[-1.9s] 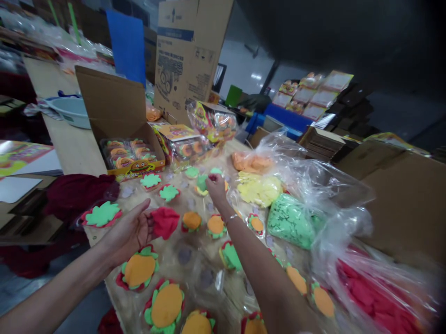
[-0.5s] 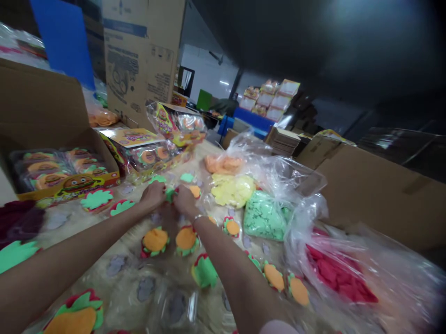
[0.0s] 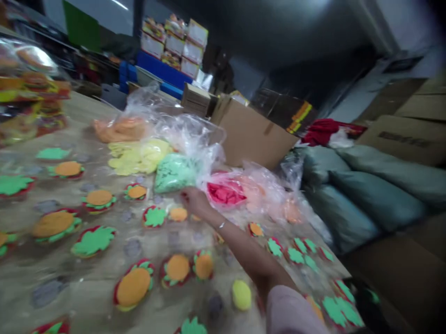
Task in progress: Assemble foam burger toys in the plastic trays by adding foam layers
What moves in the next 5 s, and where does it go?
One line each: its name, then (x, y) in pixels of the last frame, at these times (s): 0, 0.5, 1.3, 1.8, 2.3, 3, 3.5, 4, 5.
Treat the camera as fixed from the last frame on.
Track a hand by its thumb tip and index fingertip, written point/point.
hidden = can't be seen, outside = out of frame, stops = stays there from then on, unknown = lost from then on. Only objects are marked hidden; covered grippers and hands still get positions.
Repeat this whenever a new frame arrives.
red foam tomato slice: hidden hidden (229, 193) (206, 204) (126, 213) (30, 219) outside outside outside
right hand: (183, 197)/(181, 198) (223, 193)/(219, 189) (234, 191)/(230, 194) (208, 202)/(209, 201) (120, 214)/(124, 209) (26, 218)/(43, 215) outside/(17, 219) outside outside

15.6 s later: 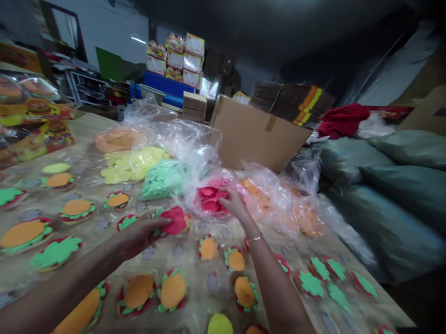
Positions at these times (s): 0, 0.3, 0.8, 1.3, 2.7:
green foam lettuce piece: (158, 218) (154, 236) (139, 261) (133, 281) (52, 177)
red foam tomato slice: (174, 221) (172, 239) hidden hidden hidden
left hand: (174, 223)/(173, 218) (167, 237)/(169, 230) (150, 263)/(148, 235) (134, 289)/(138, 262) unknown
right hand: (212, 199)/(213, 196) (177, 231)/(181, 227) (151, 245)/(152, 239) (143, 285)/(149, 258) (43, 178)/(50, 175)

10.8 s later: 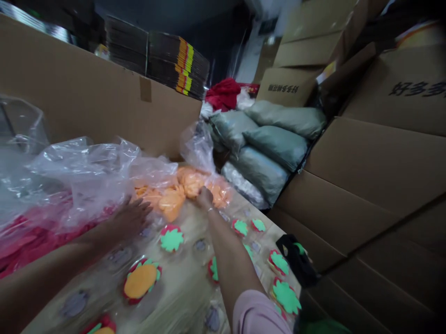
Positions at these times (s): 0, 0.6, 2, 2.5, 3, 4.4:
left hand: (150, 215)/(152, 210) (166, 239)/(162, 245) unknown
right hand: (200, 196)/(200, 193) (195, 197)/(198, 198) (288, 286)/(278, 269) outside outside outside

